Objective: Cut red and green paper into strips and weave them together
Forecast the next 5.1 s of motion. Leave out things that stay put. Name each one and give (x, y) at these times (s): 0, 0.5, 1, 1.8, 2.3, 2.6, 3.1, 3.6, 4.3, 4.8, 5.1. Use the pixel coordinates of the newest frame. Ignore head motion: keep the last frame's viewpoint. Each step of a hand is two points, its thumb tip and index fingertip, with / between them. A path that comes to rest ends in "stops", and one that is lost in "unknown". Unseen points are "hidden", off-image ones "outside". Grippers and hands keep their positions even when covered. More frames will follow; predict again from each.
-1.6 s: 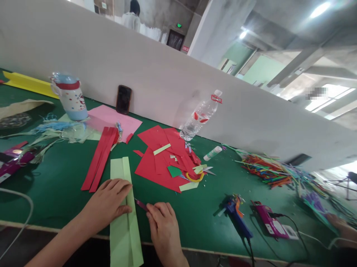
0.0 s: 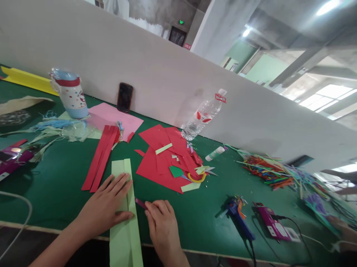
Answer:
purple craft knife: (142, 205) (142, 201) (143, 207) (143, 206) (142, 202) (142, 201) (141, 198) (142, 194) (140, 190) stops
right hand: (150, 209)/(145, 203) (150, 205)/(145, 199) (151, 211)/(146, 205) (152, 211)/(146, 205) (149, 206)/(145, 201) (149, 205)/(144, 199) (149, 202)/(145, 196) (149, 198)/(145, 192) (147, 192)/(143, 187) stops

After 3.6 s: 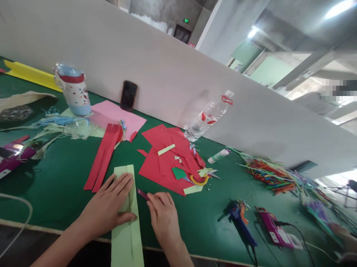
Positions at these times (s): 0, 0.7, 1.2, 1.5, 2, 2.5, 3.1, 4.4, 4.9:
purple craft knife: (144, 196) (143, 191) (143, 191) (142, 190) (144, 191) (145, 192) (144, 188) (143, 181) (144, 178)
left hand: (135, 214)/(137, 180) (135, 215)/(137, 179) (134, 214)/(133, 178) (134, 214)/(133, 178) (135, 203)/(135, 181) (136, 197)/(136, 175) (135, 196)/(137, 174) stops
right hand: (152, 200)/(148, 194) (150, 194)/(146, 189) (150, 195)/(146, 189) (148, 193)/(144, 188) (150, 194)/(146, 189) (151, 196)/(147, 191) (150, 192)/(146, 187) (148, 184)/(145, 180) (148, 180)/(145, 176)

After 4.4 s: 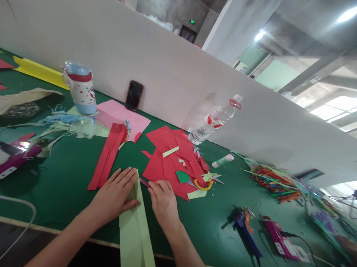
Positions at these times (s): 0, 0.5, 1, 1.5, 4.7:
purple craft knife: (146, 184) (147, 181) (154, 174) (173, 191) (173, 191)
wide light green paper sheet: (134, 221) (134, 221) (135, 220) (140, 218) (155, 149)
left hand: (139, 199)/(140, 174) (139, 200)/(140, 174) (139, 200)/(140, 173) (137, 196)/(137, 173) (148, 225)/(147, 211)
right hand: (152, 187)/(149, 182) (152, 183)/(149, 179) (159, 178)/(156, 173) (150, 217)/(152, 196) (160, 213)/(153, 196)

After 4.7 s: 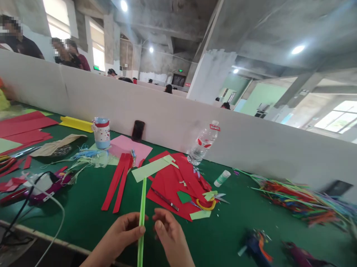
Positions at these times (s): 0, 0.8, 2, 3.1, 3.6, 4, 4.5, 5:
narrow folded light green paper strip: (142, 221) (150, 226) (140, 229) (162, 225) (164, 225) (150, 222) (136, 218) (134, 216)
left hand: (146, 228)/(147, 223) (152, 235)/(148, 244) (118, 230)/(144, 220) (150, 247)/(140, 263) unknown
right hand: (156, 219)/(152, 211) (159, 198)/(154, 201) (149, 262)/(140, 253) (170, 205)/(170, 217) (175, 199)/(176, 211) (182, 194)/(176, 193) (141, 220)/(139, 221) (166, 202)/(164, 201)

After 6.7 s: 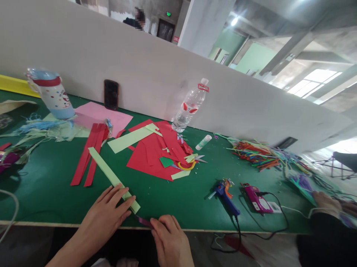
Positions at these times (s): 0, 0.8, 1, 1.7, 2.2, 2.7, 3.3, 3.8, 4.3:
purple craft knife: (146, 223) (148, 218) (147, 217) (148, 211) (151, 212) (145, 221) (144, 212) (147, 207) (145, 203)
left hand: (127, 207)/(134, 198) (121, 219)/(135, 208) (121, 218)/(135, 209) (119, 218)/(134, 210) (120, 221)/(134, 207) (122, 223)/(132, 200) (121, 221)/(133, 205) stops
right hand: (159, 229)/(150, 221) (160, 226)/(153, 217) (159, 225)/(152, 216) (162, 218)/(154, 211) (165, 220)/(157, 214) (158, 227)/(149, 222) (157, 219)/(150, 213) (159, 215)/(152, 209) (157, 211)/(150, 206)

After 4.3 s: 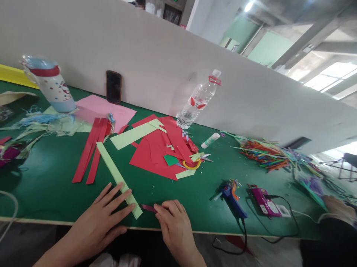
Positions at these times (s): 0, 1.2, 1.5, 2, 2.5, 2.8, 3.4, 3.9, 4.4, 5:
purple craft knife: (150, 208) (148, 210) (147, 211) (145, 215) (144, 213) (144, 212) (146, 214) (145, 214) (144, 211) (143, 207)
narrow folded light green paper strip: (119, 179) (122, 182) (124, 183) stops
left hand: (122, 220)/(136, 207) (122, 221)/(135, 204) (122, 226)/(131, 197) (122, 227)/(129, 191) (121, 227)/(129, 194) (121, 227)/(130, 193) (120, 226)/(130, 200) stops
right hand: (160, 212)/(153, 207) (159, 212)/(151, 208) (159, 214)/(151, 209) (157, 216)/(149, 212) (156, 215)/(148, 210) (156, 215)/(148, 210) (157, 220)/(150, 213) (156, 220)/(149, 212) (156, 217)/(148, 209) (153, 212)/(146, 205)

